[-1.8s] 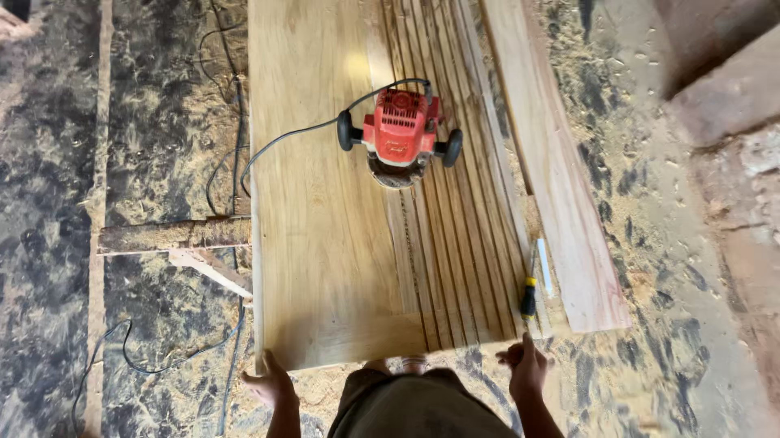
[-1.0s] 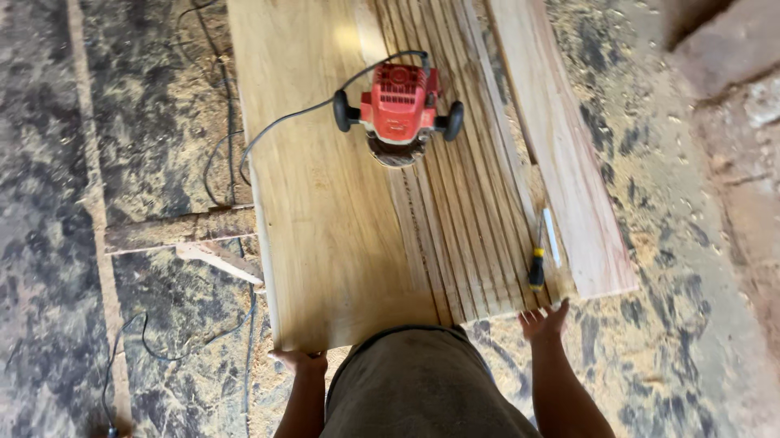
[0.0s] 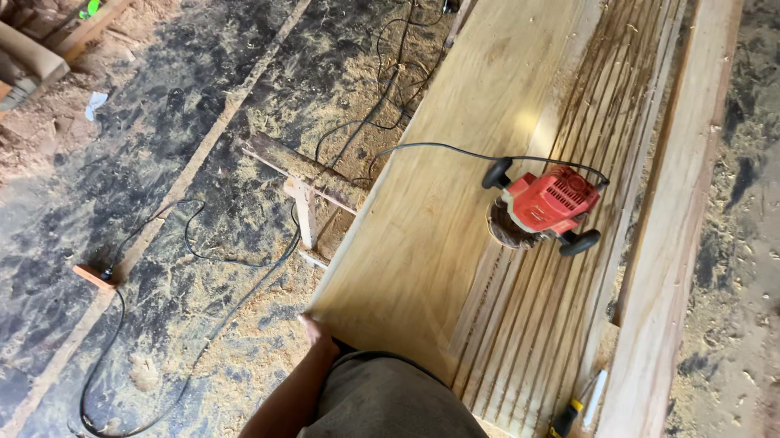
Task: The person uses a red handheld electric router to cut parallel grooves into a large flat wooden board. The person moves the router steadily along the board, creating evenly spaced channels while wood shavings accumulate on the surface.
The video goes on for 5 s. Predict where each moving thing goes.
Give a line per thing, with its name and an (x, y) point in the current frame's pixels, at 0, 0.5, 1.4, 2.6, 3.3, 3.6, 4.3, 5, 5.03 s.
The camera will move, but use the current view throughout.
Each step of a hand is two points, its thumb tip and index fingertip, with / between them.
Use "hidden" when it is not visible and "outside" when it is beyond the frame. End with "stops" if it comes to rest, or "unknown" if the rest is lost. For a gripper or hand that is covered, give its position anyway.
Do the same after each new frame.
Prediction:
large grooved wooden board: (512, 201) (477, 188) (415, 162) (391, 151) stops
left hand: (296, 310)/(313, 318) (262, 277)/(290, 286) (194, 203)/(220, 217) (241, 286)/(244, 305) (181, 294)/(179, 306) (169, 277)/(163, 293) (225, 264)/(218, 263) (361, 125)/(363, 116) (368, 123)/(368, 114)
right hand: (600, 420)/(560, 401) (546, 421)/(512, 401) (418, 376)/(394, 360) (370, 425)/(362, 384) (314, 365)/(303, 368) (305, 316)/(296, 317) (305, 313)/(301, 314) (433, 205)/(442, 211) (439, 200)/(447, 206)

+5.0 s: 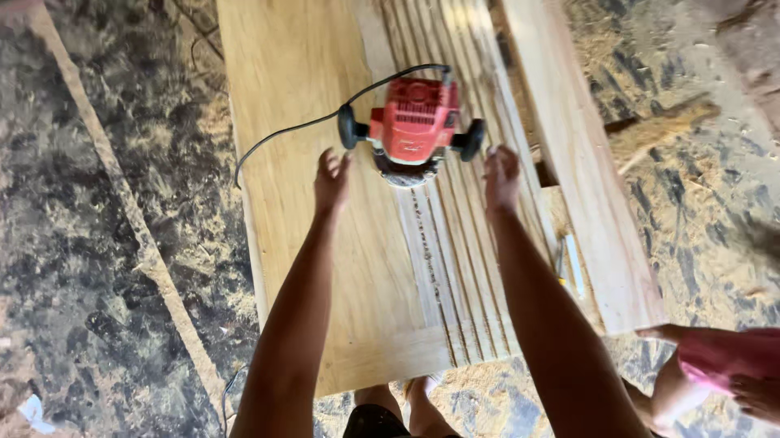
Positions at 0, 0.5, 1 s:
red electric router: (412, 125) (408, 132) (396, 131)
left hand: (350, 161)/(333, 153) (358, 122)/(355, 131) (344, 129)/(343, 141)
right hand: (493, 160)/(496, 156) (479, 120)/(469, 134) (462, 114)/(455, 120)

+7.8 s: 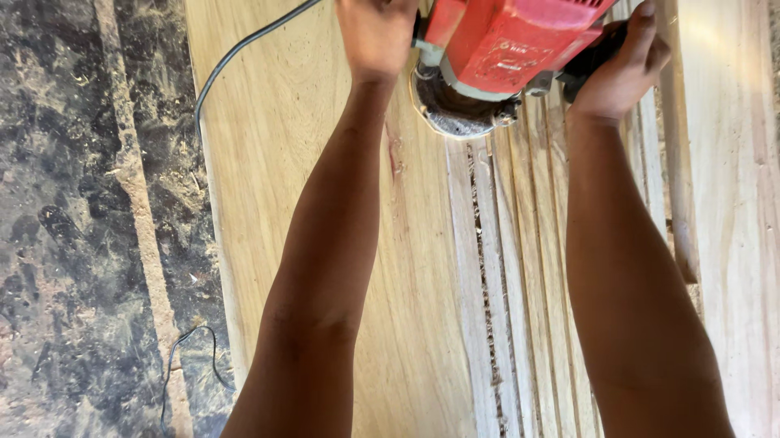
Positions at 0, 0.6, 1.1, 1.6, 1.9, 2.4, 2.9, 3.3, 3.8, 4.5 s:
red electric router: (502, 46) (501, 23) (493, 28) (494, 13) outside outside outside outside outside outside
right hand: (658, 9)/(631, 29) outside/(607, 29) outside/(644, 11) outside outside outside outside outside outside outside

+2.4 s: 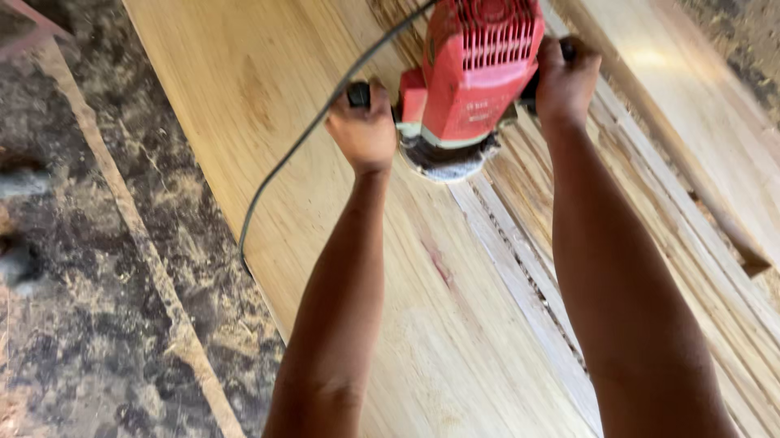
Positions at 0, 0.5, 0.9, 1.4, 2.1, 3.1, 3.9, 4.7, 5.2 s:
red electric router: (469, 83) (464, 66) (460, 51) (452, 43) (417, 15) outside outside outside outside
left hand: (373, 80)/(370, 94) (365, 58)/(363, 83) (356, 41)/(356, 70) (347, 28)/(347, 57) (323, 6)/(324, 37) outside outside outside outside
right hand: (552, 45)/(547, 60) (549, 27)/(542, 34) (548, 11)/(559, 14) (539, 6)/(552, 7) outside outside outside outside unknown

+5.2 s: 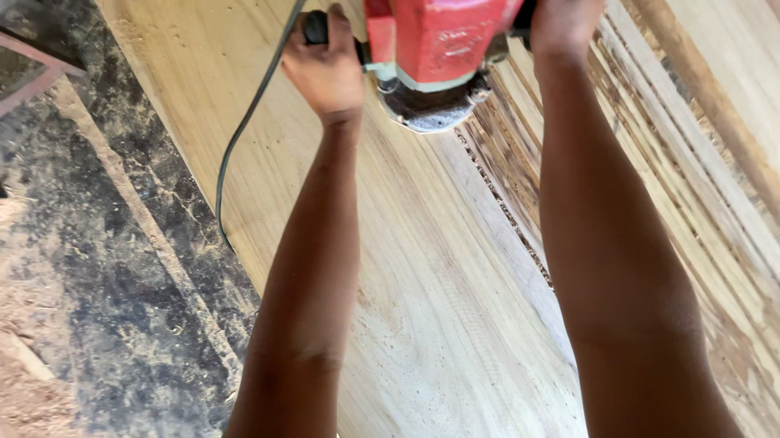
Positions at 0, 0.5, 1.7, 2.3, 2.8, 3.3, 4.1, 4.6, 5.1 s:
red electric router: (439, 39) (423, 17) outside outside outside outside outside outside outside
left hand: (333, 7)/(334, 42) outside/(325, 22) outside outside outside outside outside outside outside

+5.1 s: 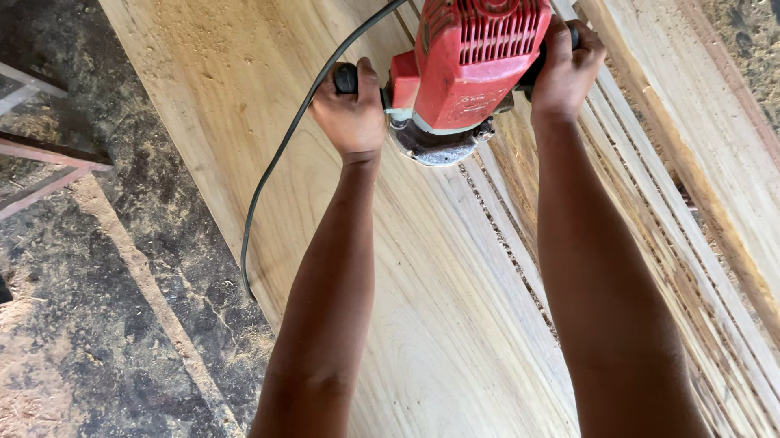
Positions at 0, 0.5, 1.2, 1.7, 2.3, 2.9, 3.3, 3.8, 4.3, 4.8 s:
red electric router: (468, 71) (454, 41) (428, 30) (412, 11) outside outside outside outside outside outside
left hand: (363, 58)/(362, 87) (344, 22)/(342, 50) outside/(321, 21) outside/(315, 6) outside/(311, 1) outside outside outside outside outside
right hand: (558, 23)/(564, 29) outside/(544, 7) outside outside outside outside outside outside outside outside

